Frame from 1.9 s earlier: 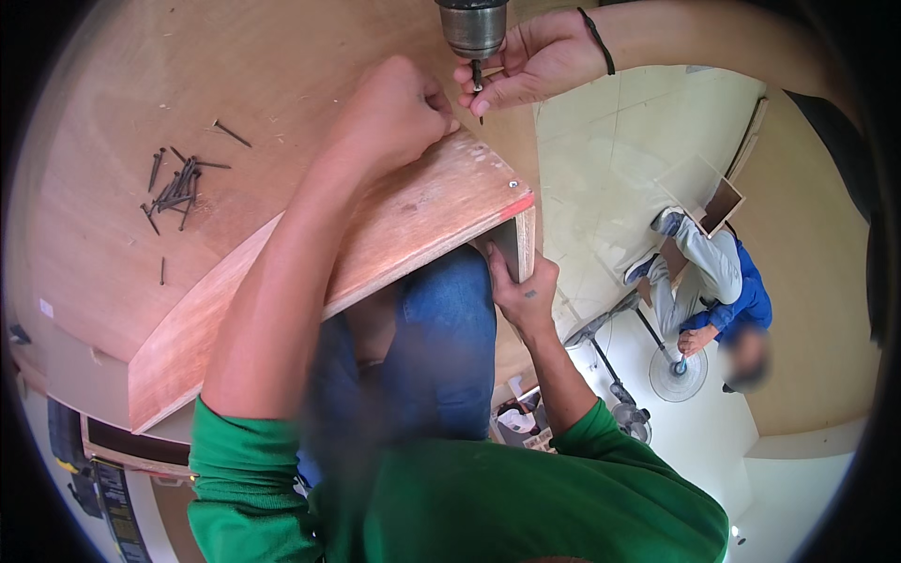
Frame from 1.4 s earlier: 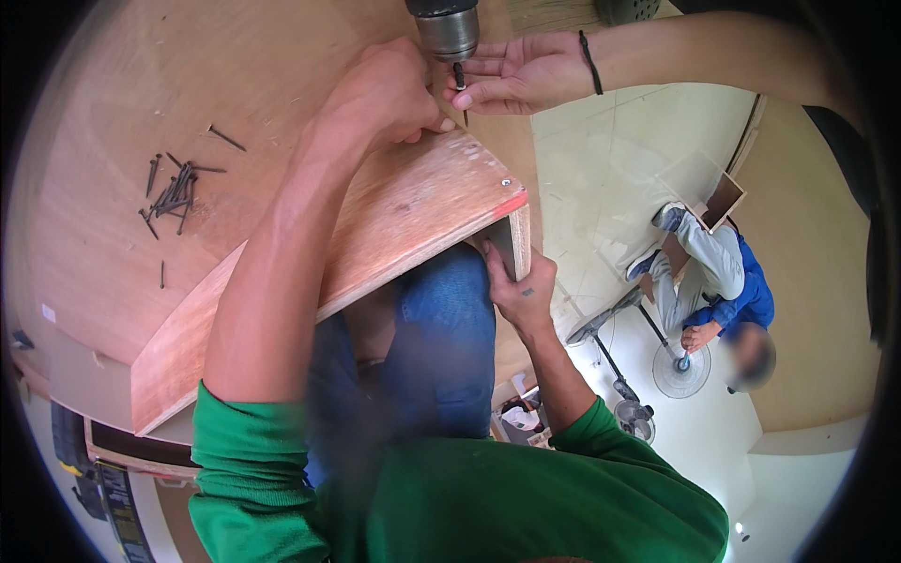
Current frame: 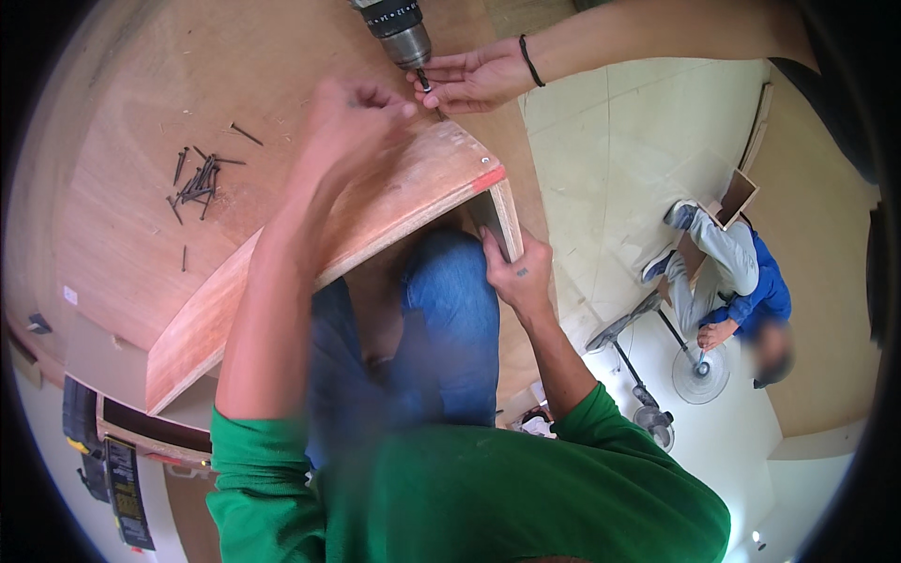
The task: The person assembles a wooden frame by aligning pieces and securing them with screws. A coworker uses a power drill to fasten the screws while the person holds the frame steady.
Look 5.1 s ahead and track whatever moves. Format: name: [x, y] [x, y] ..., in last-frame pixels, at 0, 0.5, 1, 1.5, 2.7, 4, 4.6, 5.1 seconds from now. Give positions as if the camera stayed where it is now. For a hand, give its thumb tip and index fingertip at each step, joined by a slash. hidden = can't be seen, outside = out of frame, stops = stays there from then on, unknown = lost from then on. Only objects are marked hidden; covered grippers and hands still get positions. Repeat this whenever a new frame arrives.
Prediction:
L-shaped plywood frame: [387, 200] [387, 176] [400, 151] [402, 152] [412, 147] [425, 155] [441, 159] [442, 162]
left hand: [414, 102]/[399, 110] [380, 232]/[350, 202] [385, 219]/[371, 165] [381, 208]/[380, 160] [387, 208]/[383, 166] [400, 220]/[388, 186] [405, 229]/[389, 175] [405, 228]/[386, 168]
right hand: [487, 233]/[491, 214] [482, 224]/[487, 212] [476, 215]/[479, 207] [476, 215]/[479, 205] [478, 215]/[484, 207] [483, 220]/[489, 213] stops

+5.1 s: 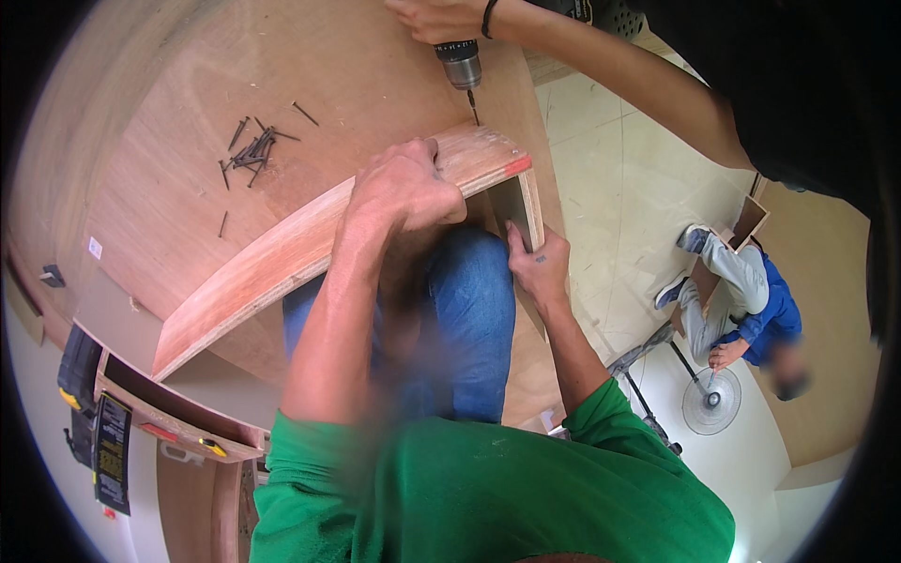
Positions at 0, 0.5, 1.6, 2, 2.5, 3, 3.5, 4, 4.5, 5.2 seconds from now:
L-shaped plywood frame: [473, 162] [466, 158] [460, 157] [457, 157] [447, 148] [446, 148] [448, 130] [485, 194] [535, 226] [432, 97]
left hand: [440, 210]/[424, 162] [436, 209]/[424, 160] [428, 213]/[422, 154] [427, 211]/[421, 154] [489, 100]/[464, 117] [472, 103]/[410, 115] [415, 113]/[361, 125] [334, 261]/[332, 235] [339, 288]/[338, 258] [265, 201]/[267, 174]
right hand: [510, 225]/[516, 220] [507, 223]/[515, 224] [505, 225]/[510, 212] [504, 224]/[512, 223] [498, 222]/[503, 213] [487, 232]/[487, 224] [481, 227]/[480, 217] [551, 263]/[563, 234] [590, 287]/[606, 260] [528, 196]/[548, 169]

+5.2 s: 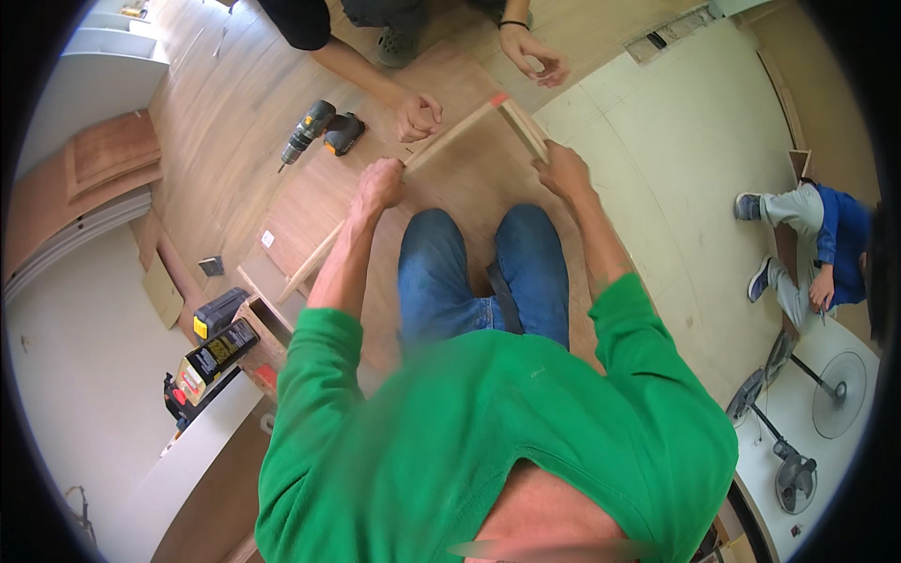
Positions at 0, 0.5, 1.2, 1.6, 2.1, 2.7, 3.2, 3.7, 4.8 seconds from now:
L-shaped plywood frame: [465, 124] outside outside [522, 74] [499, 256] [434, 239] [428, 264] [426, 283] [418, 283]
left hand: [398, 182]/[398, 173] [494, 143]/[476, 129] [582, 282]/[483, 146] unknown

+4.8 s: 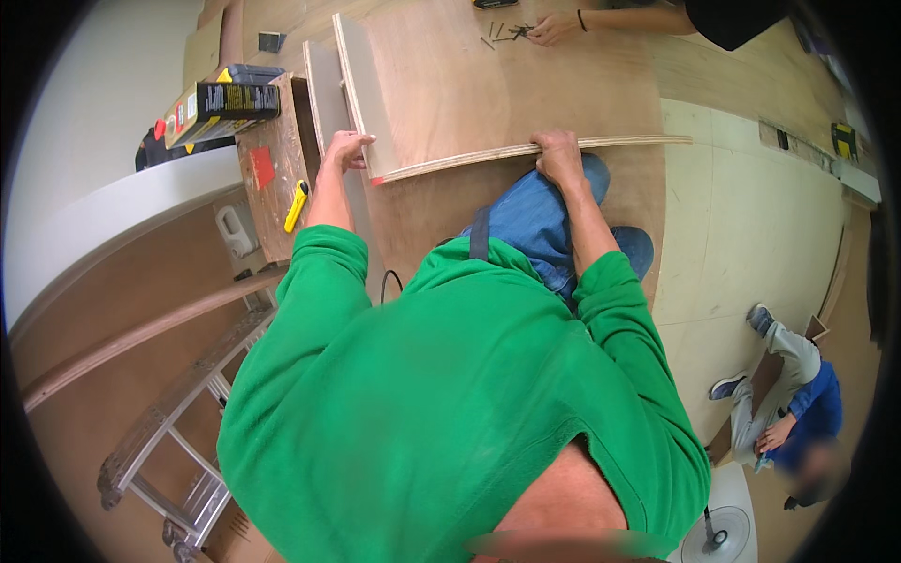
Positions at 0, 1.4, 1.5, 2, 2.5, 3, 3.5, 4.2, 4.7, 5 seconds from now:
L-shaped plywood frame: [465, 160] [490, 140] [493, 139] [500, 130] [523, 128] [526, 128] [539, 132] [571, 133] [558, 133] [552, 137]
left hand: [374, 137]/[369, 139] [391, 140]/[387, 145] [387, 143]/[384, 148] [380, 143]/[377, 151] [384, 148]/[380, 149] [381, 147]/[373, 149] [410, 103]/[386, 78] [574, 156]/[556, 134] [642, 75]/[634, 63] [663, 45]/[662, 39]
right hand: [543, 152]/[533, 142] [610, 181]/[611, 184] [609, 176]/[609, 179] [565, 133]/[569, 132] [652, 214]/[647, 213] [617, 215]/[618, 214] [613, 213]/[613, 215] [621, 179]/[615, 184] [639, 104]/[639, 124] [631, 114]/[635, 121]

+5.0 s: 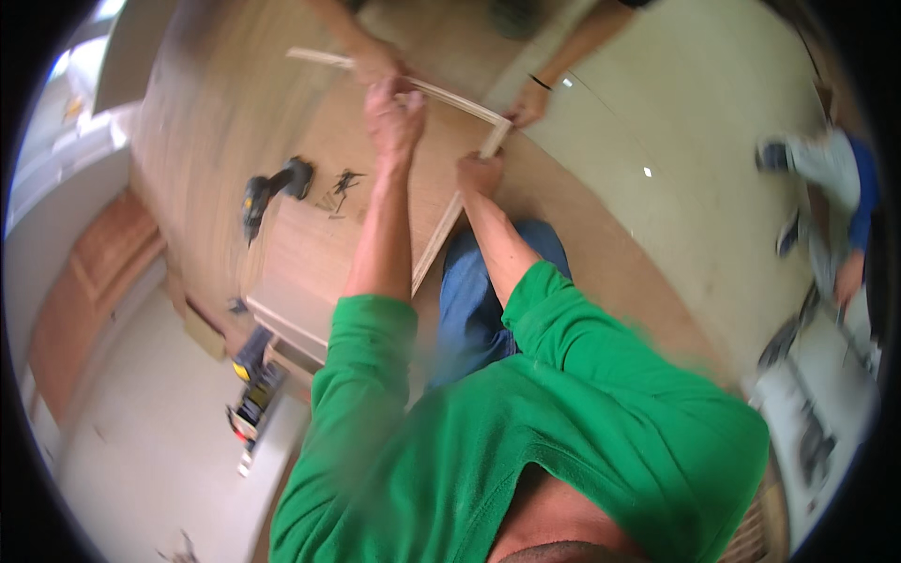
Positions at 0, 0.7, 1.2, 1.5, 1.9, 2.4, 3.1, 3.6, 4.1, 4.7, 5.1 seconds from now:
L-shaped plywood frame: [441, 235] [403, 301] [499, 160] [453, 213] [422, 252] [427, 235] [485, 137] [482, 137] [471, 133] [468, 173] [468, 170]
left hand: [412, 88]/[406, 80] [472, 101]/[465, 105] [468, 103]/[460, 110] [457, 105]/[451, 109] [445, 100]/[441, 106] [458, 101]/[463, 89] [450, 104]/[467, 97] [451, 104]/[470, 97] [445, 103]/[461, 94] [435, 122]/[462, 114] [447, 126]/[482, 125]
right hand: [474, 150]/[486, 145] [482, 157]/[495, 158] [476, 160]/[496, 147] [465, 164]/[494, 150] [451, 169]/[484, 155] [458, 157]/[487, 148] [465, 156]/[475, 154] [464, 156]/[472, 156] [458, 160]/[477, 150] [456, 173]/[481, 157] [458, 173]/[478, 158]

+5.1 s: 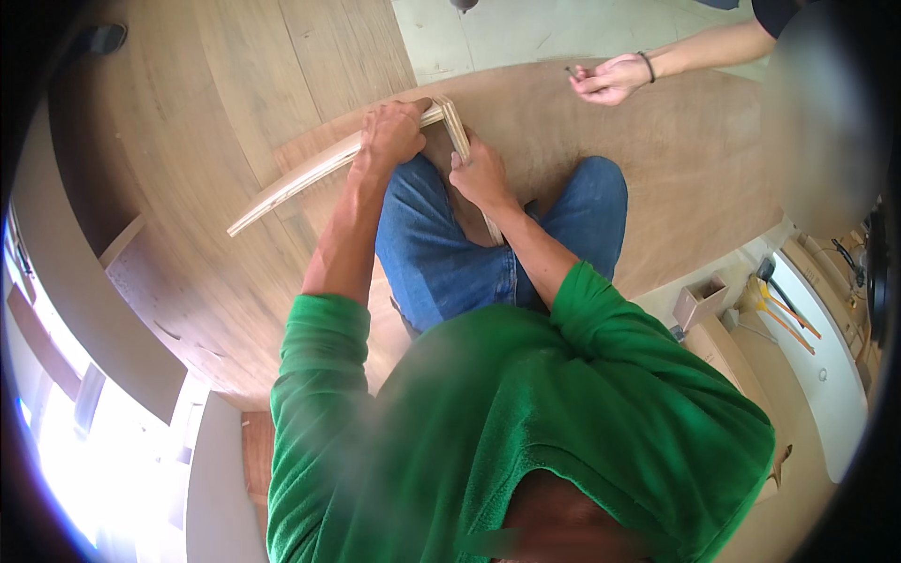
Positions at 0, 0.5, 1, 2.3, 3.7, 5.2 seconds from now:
left hand: [407, 135]/[429, 101] [411, 134]/[437, 102] [413, 136]/[436, 101] [410, 140]/[414, 127] [410, 133]/[424, 107] [411, 128]/[435, 100]
right hand: [458, 156]/[457, 128] [461, 161]/[460, 130] [461, 160]/[462, 145] [458, 162]/[457, 136] [452, 162]/[454, 138] [453, 156]/[459, 153]

